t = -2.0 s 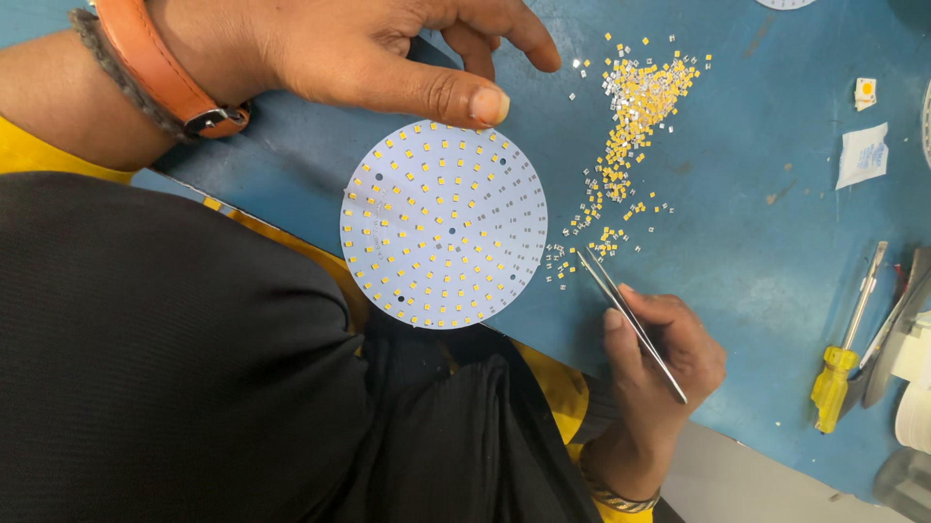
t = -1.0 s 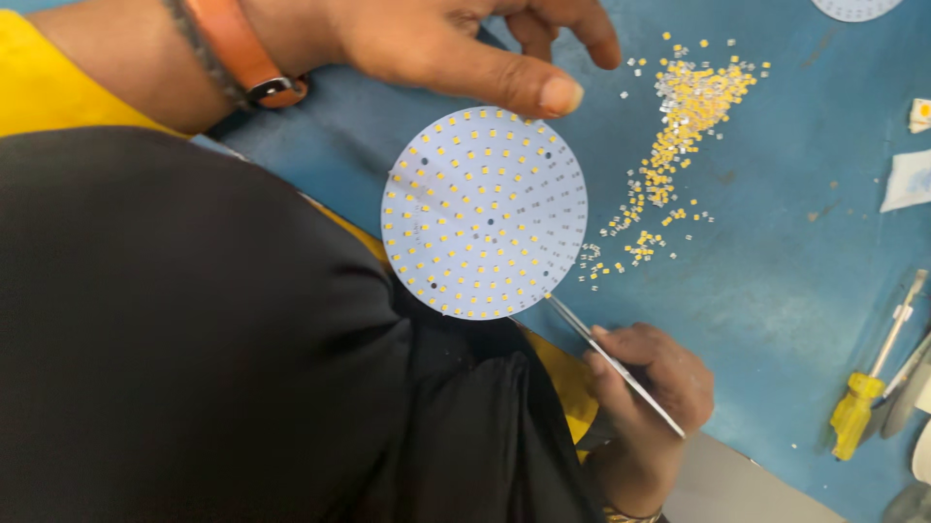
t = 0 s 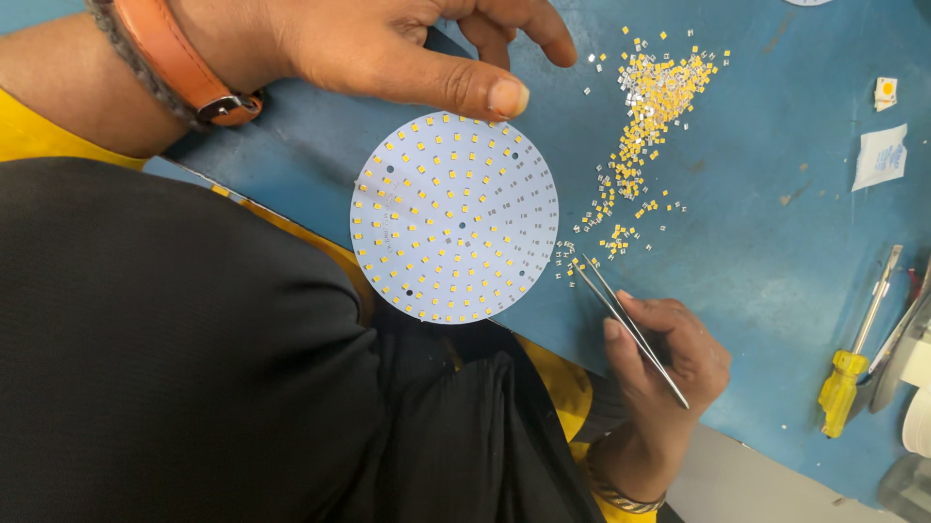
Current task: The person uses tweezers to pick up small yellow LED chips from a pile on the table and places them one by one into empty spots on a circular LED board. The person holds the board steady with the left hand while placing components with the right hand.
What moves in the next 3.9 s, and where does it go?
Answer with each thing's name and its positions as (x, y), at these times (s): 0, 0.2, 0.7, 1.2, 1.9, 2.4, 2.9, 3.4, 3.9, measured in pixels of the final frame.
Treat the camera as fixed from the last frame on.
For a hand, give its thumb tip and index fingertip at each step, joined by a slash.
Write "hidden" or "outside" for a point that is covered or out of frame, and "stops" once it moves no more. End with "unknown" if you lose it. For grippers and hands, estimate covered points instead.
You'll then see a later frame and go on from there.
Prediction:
metal tweezers: (636, 334) (632, 330) (592, 363) (618, 360) (625, 354) (582, 385) (556, 381) (634, 340) (633, 340)
small yellow LED chip: (580, 267) (580, 267) (522, 296) hidden hidden hidden hidden hidden hidden
small yellow LED chip: hidden hidden (566, 273) (566, 273) (566, 273) (517, 310) (495, 304) hidden hidden
right hand: (613, 317)/(633, 302) (610, 316)/(631, 302) (571, 342)/(591, 337) (587, 335)/(608, 325) (599, 337)/(623, 327) (561, 358)/(581, 356) (534, 357)/(556, 354) (616, 321)/(632, 312) (616, 320)/(634, 309)

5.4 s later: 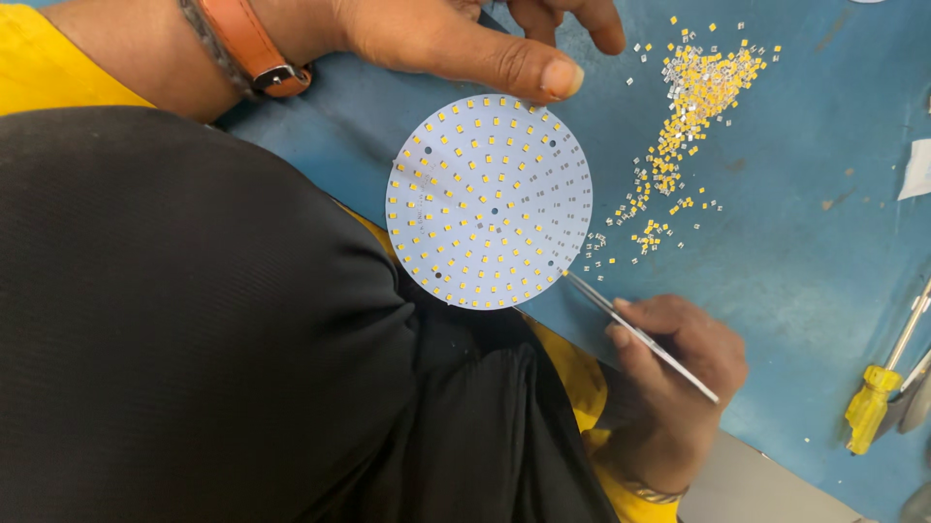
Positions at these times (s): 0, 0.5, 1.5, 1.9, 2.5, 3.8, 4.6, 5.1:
metal tweezers: (642, 337) (639, 331) (668, 332) (674, 337) (628, 354) (644, 355) (652, 323) (656, 330)
round white LED board: (489, 202) (489, 203) (493, 207) (523, 201) (514, 199) (503, 192) stops
small yellow LED chip: (612, 260) (612, 260) (612, 260) (628, 258) (564, 280) hidden hidden hidden
left hand: (569, 96)/(609, 37) (561, 101)/(602, 48) (556, 118)/(614, 49) (528, 85)/(564, 43) (551, 87)/(607, 17) (528, 123)/(601, 38) (522, 125)/(591, 41) (522, 122)/(590, 37)
right hand: (613, 326)/(632, 313) (611, 320)/(628, 306) (646, 317)/(665, 300) (653, 321)/(673, 304) (608, 333)/(627, 326) (637, 325)/(648, 316) (637, 299)/(653, 293) (639, 307)/(655, 305)

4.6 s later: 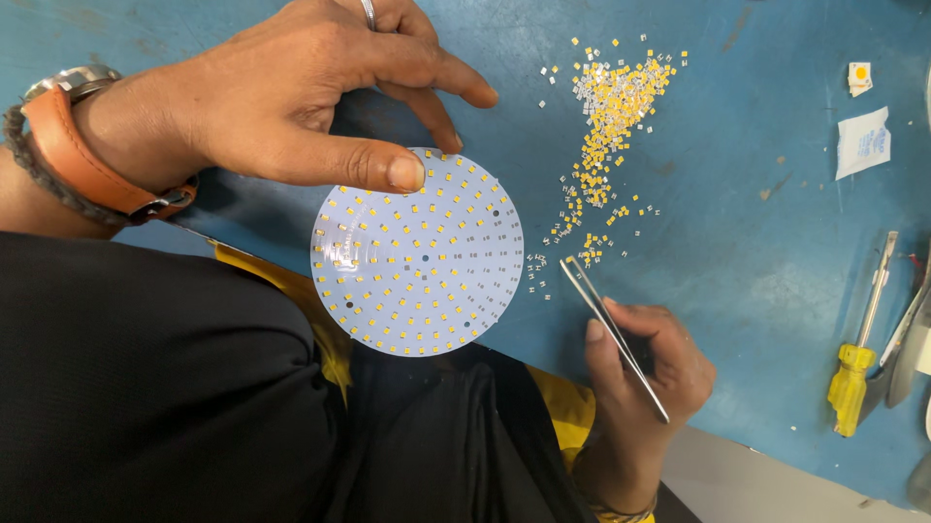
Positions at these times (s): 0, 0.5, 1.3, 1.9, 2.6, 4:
metal tweezers: (617, 340) (622, 347) (586, 361) (632, 349) (609, 347) (609, 343)
right hand: (599, 317)/(615, 309) (603, 325)/(618, 321) (567, 329)/(587, 320) (606, 326)/(620, 318) (586, 327)/(605, 323) (588, 325)/(606, 316)

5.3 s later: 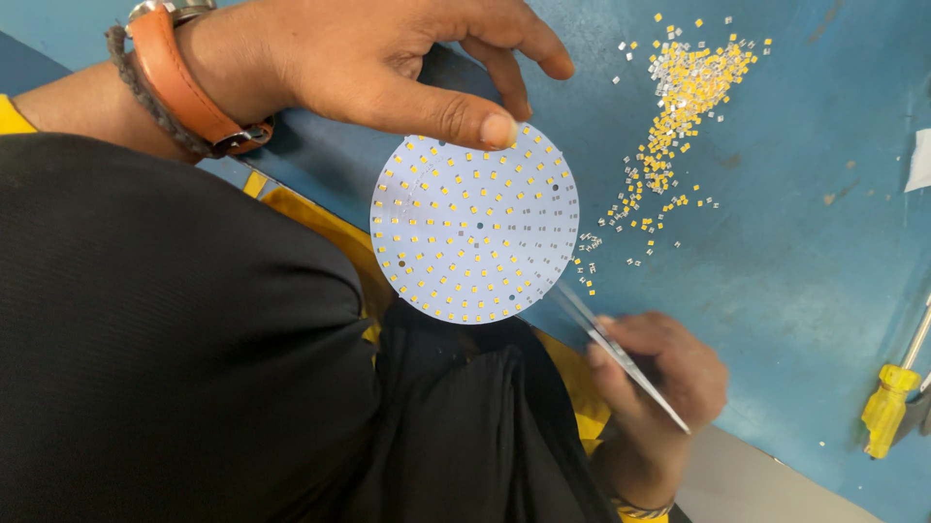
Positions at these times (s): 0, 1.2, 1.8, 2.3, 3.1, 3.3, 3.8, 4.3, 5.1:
metal tweezers: (624, 359) (639, 344) (614, 362) (656, 361) (655, 352) (658, 360) (592, 376) (648, 376) (645, 365)
small yellow LED chip: hidden hidden hidden (590, 277) (590, 277) (595, 281) (529, 299) hidden hidden
left hand: (506, 146)/(555, 62) (507, 149)/(555, 62) (504, 148)/(552, 68) (505, 140)/(555, 63) (504, 142)/(554, 63) (503, 142)/(553, 65) (501, 145)/(551, 68) (508, 108)/(541, 45) (479, 134)/(539, 60)
right hand: (596, 332)/(619, 326) (617, 322)/(637, 319) (586, 344)/(610, 337) (633, 341)/(658, 336) (632, 333)/(656, 329) (629, 341)/(652, 337) (563, 350)/(589, 355) (627, 351)/(651, 350) (627, 343)/(648, 335)

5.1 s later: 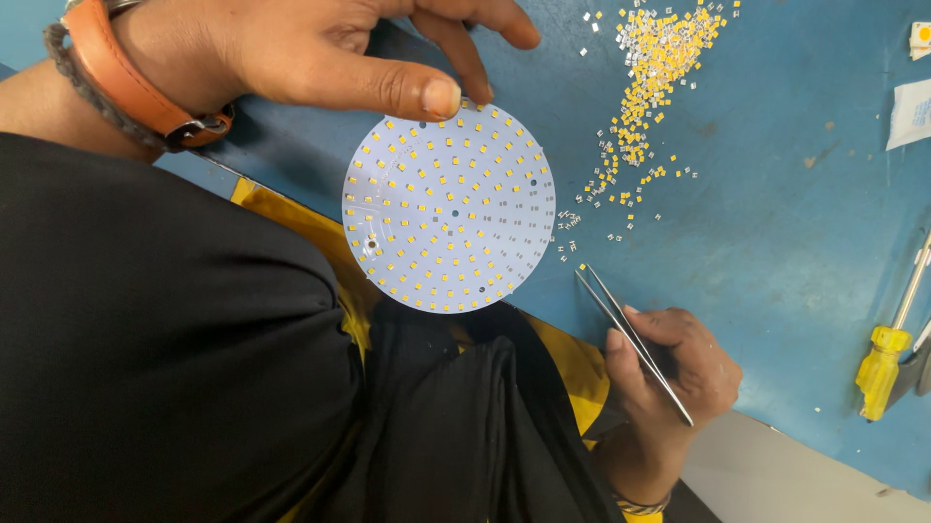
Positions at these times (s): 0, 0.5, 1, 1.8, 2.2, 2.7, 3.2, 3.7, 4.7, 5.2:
metal tweezers: (637, 346) (634, 338) (584, 354) (677, 300) (680, 303) (669, 334) (560, 338) (692, 308) (686, 295) (684, 300)
round white LED board: (448, 206) (442, 206) (440, 204) (465, 201) (458, 205) (444, 208) (424, 208) (446, 212) stops
small yellow LED chip: (582, 267) (578, 260) (511, 283) hidden hidden hidden hidden hidden hidden hidden
small yellow LED chip: hidden hidden hidden (633, 220) (633, 220) (601, 255) (493, 263) hidden hidden hidden
left hand: (442, 112)/(503, 34) (438, 103)/(503, 23) (450, 102)/(509, 12) (461, 116)/(527, 28) (457, 117)/(522, 32) (453, 118)/(511, 33) (445, 108)/(498, 31) (452, 123)/(519, 41) (448, 132)/(507, 48) (454, 128)/(515, 40)
right hand: (618, 324)/(638, 315) (615, 316)/(634, 311) (559, 329)/(581, 327) (658, 286)/(679, 272) (664, 285)/(682, 272) (641, 312)/(653, 311) (539, 318)/(559, 314) (667, 286)/(680, 276) (668, 273)/(681, 263) (662, 280)/(672, 266)

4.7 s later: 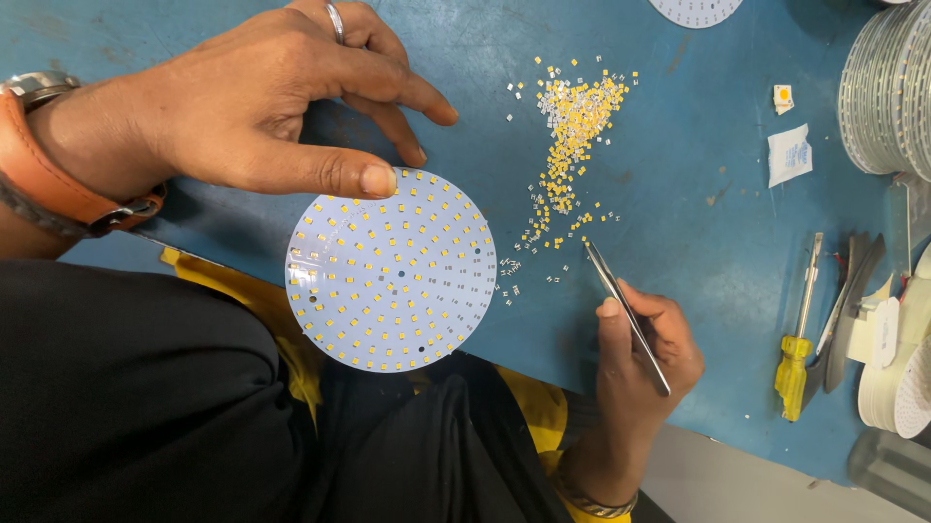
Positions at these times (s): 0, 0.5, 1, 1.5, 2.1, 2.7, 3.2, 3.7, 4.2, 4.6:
metal tweezers: (627, 317) (625, 322) (518, 385) (634, 328) (632, 324) (631, 323) (517, 353) (564, 332) (596, 334) (589, 324)
round white LED board: (391, 269) (391, 268) (373, 264) (389, 264) (402, 264) (399, 264) (360, 270) (375, 268) (388, 265) (391, 267)
small yellow LED chip: (585, 240) (580, 246) (453, 319) hidden hidden hidden hidden hidden hidden hidden
small yellow LED chip: hidden hidden hidden hidden (587, 246) (585, 248) (442, 292) hidden hidden hidden
left hand: (386, 193)/(437, 110) (392, 189)/(444, 104) (382, 174)/(422, 100) (390, 180)/(438, 100) (392, 180)/(438, 101) (391, 161)/(435, 70) (373, 181)/(428, 97) (380, 187)/(437, 100) (390, 192)/(443, 105) (389, 196)/(445, 109)
right hand: (609, 297)/(620, 286) (605, 304)/(613, 291) (489, 359)/(512, 358) (609, 309)/(620, 303) (613, 305)/(626, 292) (614, 307)/(625, 293) (492, 338)/(508, 329) (547, 309)/(560, 296) (579, 311)/(591, 300) (567, 304)/(582, 291)

